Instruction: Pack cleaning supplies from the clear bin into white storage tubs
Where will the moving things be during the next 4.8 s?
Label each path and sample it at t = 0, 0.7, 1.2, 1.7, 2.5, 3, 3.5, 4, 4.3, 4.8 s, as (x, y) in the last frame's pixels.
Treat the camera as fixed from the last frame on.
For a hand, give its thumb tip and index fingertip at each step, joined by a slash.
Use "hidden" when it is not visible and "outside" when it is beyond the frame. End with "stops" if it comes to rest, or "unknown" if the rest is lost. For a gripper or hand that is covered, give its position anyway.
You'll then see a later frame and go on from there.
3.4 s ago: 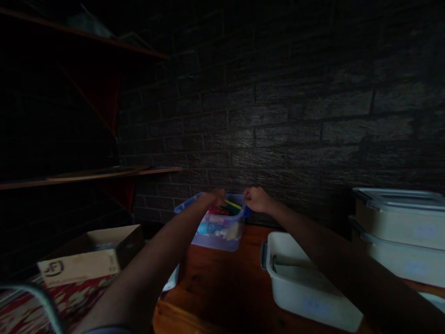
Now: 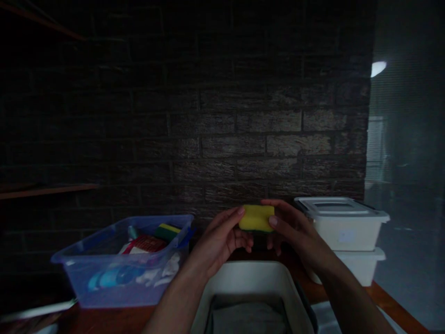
yellow and green sponge: (257, 219) (260, 224) (256, 221) (263, 222) (262, 225) (264, 231) (252, 222) (252, 223) (251, 222) (258, 222)
left hand: (245, 208)/(251, 213) (252, 232)/(256, 224) (251, 230)/(247, 201) (257, 235)/(252, 206) (260, 242)/(259, 215) (256, 230)/(260, 221) (242, 216)/(248, 213) (239, 214)/(247, 208) (243, 217)/(244, 204) (258, 236)/(248, 206)
right hand: (270, 217)/(262, 207) (274, 225)/(264, 213) (269, 239)/(266, 203) (272, 226)/(268, 201) (277, 226)/(269, 210) (278, 216)/(265, 214) (273, 224)/(263, 211) (268, 229)/(262, 219) (269, 224)/(262, 217) (266, 233)/(263, 206)

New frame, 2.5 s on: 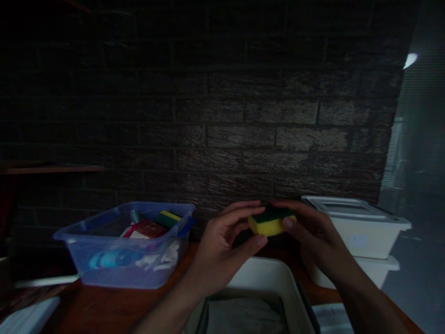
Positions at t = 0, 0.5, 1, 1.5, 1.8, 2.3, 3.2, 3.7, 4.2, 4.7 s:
yellow and green sponge: (271, 221) (276, 227) (259, 216) (257, 218) (255, 216) (265, 216) (266, 217) (270, 220) (262, 218) (256, 216)
left hand: (266, 239)/(266, 210) (262, 227)/(266, 217) (246, 209)/(252, 207) (242, 207)/(252, 201) (247, 211)/(249, 197) (263, 232)/(254, 200) (263, 233)/(259, 205) (260, 230)/(260, 209) (244, 207)/(253, 201) (244, 206)/(250, 204)
right hand: (285, 223)/(276, 206) (286, 213)/(272, 210) (280, 221)/(270, 207) (274, 226)/(268, 214) (275, 221)/(268, 213) (272, 230)/(270, 200) (275, 230)/(272, 201) (278, 224)/(271, 204) (272, 236)/(266, 208) (275, 225)/(270, 204)

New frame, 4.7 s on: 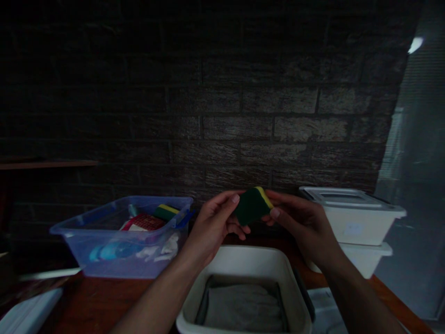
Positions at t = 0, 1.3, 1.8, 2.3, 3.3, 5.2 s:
yellow and green sponge: (252, 206) (261, 207) (258, 208) (262, 209) (256, 210) hidden
left hand: (240, 196)/(247, 195) (262, 223)/(257, 193) (259, 216)/(257, 194) (263, 229)/(251, 191) (257, 221)/(255, 202) unknown
right hand: (271, 215)/(267, 194) (269, 219)/(266, 191) (267, 223)/(262, 201) (269, 222)/(266, 193) (267, 219)/(261, 194) unknown

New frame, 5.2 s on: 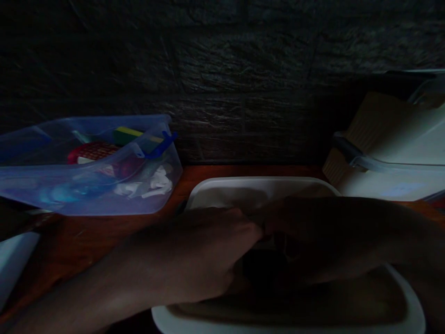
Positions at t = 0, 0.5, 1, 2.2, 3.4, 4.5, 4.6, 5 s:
yellow and green sponge: hidden (267, 270) (266, 275) (261, 262) stops

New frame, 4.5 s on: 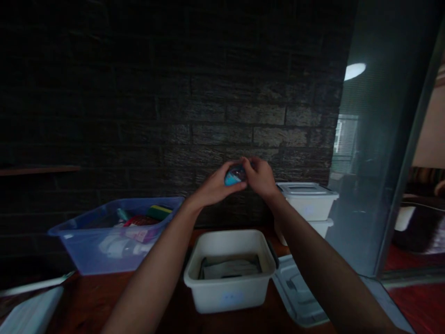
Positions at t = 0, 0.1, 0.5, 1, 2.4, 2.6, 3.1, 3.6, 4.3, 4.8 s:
small bottle with blue cap and label: (235, 176) (236, 194) (236, 208) (229, 206) (237, 210) (240, 213) (243, 219) (230, 205) (227, 202) (226, 200)
left hand: (245, 184)/(243, 164) (245, 204)/(245, 185) (246, 220)/(247, 208) (235, 197)/(237, 200) (244, 229)/(239, 198) (245, 236)/(243, 201) (245, 237)/(245, 204) (235, 204)/(234, 192) (220, 186)/(227, 183) (224, 188)/(229, 182)
right hand: (241, 159)/(242, 170) (245, 163)/(246, 178) (254, 187)/(248, 181) (240, 200)/(234, 196) (236, 231)/(228, 216) (237, 233)/(231, 211) (238, 230)/(237, 212) (230, 226)/(226, 216) (229, 225)/(223, 216) (229, 230)/(219, 208)

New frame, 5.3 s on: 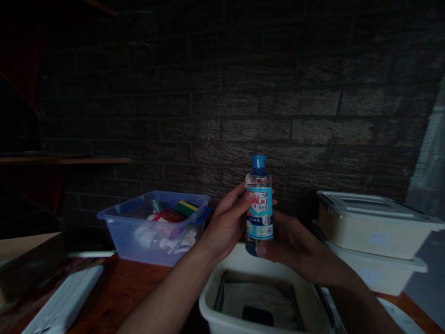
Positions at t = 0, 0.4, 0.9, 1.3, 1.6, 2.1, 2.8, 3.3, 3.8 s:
small bottle with blue cap and label: (259, 208) (259, 208) (256, 209) (250, 207) (249, 211) (248, 215) (244, 220) stops
left hand: (256, 191)/(265, 183) (256, 190)/(260, 184) (252, 188)/(259, 185) (244, 184)/(254, 181) (242, 183)/(255, 179) (239, 181)/(252, 179) (237, 181)/(251, 183) (234, 179)/(248, 182) (232, 178)/(248, 182)
right hand: (258, 251)/(248, 216) (258, 259)/(245, 217) (251, 265)/(243, 226) (254, 265)/(243, 221) (251, 272)/(241, 217) (254, 265)/(241, 234) (246, 271)/(238, 251) (245, 275)/(239, 260) (246, 271)/(235, 259)

